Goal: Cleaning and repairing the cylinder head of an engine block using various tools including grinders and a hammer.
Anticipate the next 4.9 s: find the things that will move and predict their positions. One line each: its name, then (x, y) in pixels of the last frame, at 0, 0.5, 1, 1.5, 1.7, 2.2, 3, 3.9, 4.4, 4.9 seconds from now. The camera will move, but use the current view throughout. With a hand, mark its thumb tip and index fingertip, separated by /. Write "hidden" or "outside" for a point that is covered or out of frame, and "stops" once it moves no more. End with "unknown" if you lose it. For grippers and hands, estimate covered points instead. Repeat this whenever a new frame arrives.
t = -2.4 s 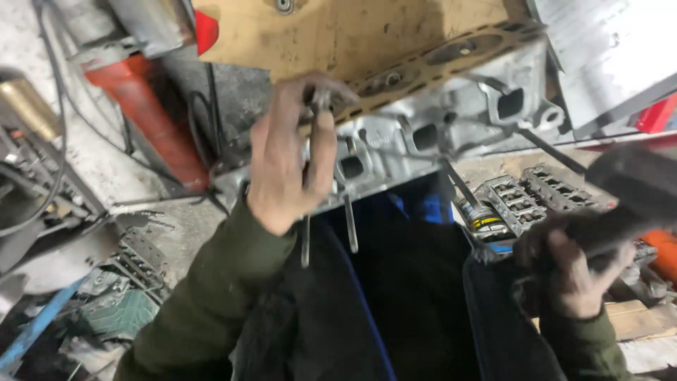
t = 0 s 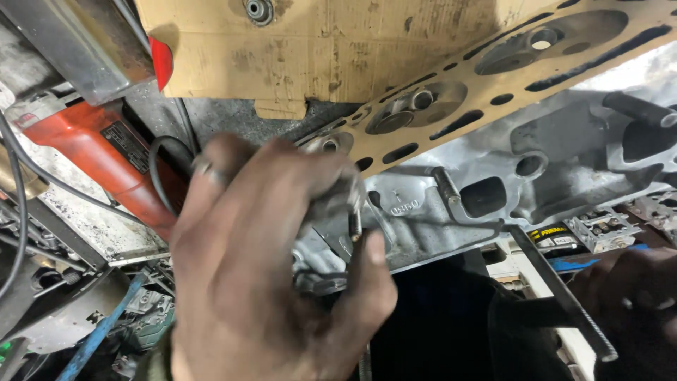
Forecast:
black-handled hammer: hidden hidden hidden (555, 318) (552, 326) (605, 349) outside outside stops
steel stamping punch: (333, 206) (313, 192) (292, 177) (271, 162) (281, 173) (291, 167) (282, 48) stops
orange electric die grinder: (90, 138) (90, 138) (90, 138) (90, 138) (90, 138) (90, 138) (79, 140) outside outside outside
left hand: (373, 216)/(346, 167) (384, 201)/(366, 198) (382, 210)/(375, 181) (305, 157)/(295, 139) (302, 168)/(292, 153) (246, 218)/(251, 174) (84, 218)/outside outside outside unknown

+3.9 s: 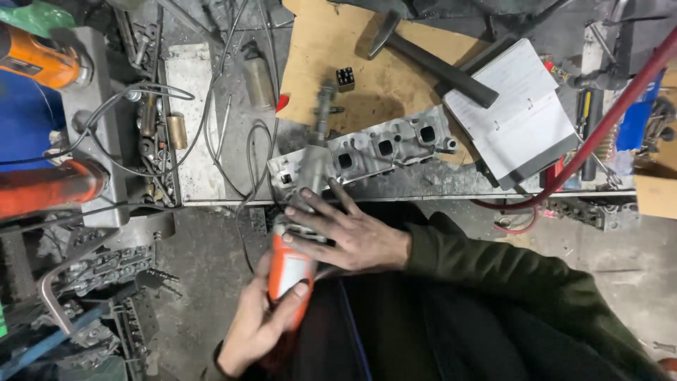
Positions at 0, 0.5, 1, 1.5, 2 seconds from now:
orange electric die grinder: (299, 233) (349, 271) (365, 260) (385, 282) (395, 279)
left hand: (298, 281)/(292, 255) (316, 305)/(316, 256) (421, 307)/(351, 240) (387, 273)/(400, 253) (399, 276)/(416, 250)
right hand: (318, 266)/(290, 240) (364, 260)/(341, 213) (375, 266)/(361, 192) (385, 268)/(371, 212) (380, 241)/(372, 210)

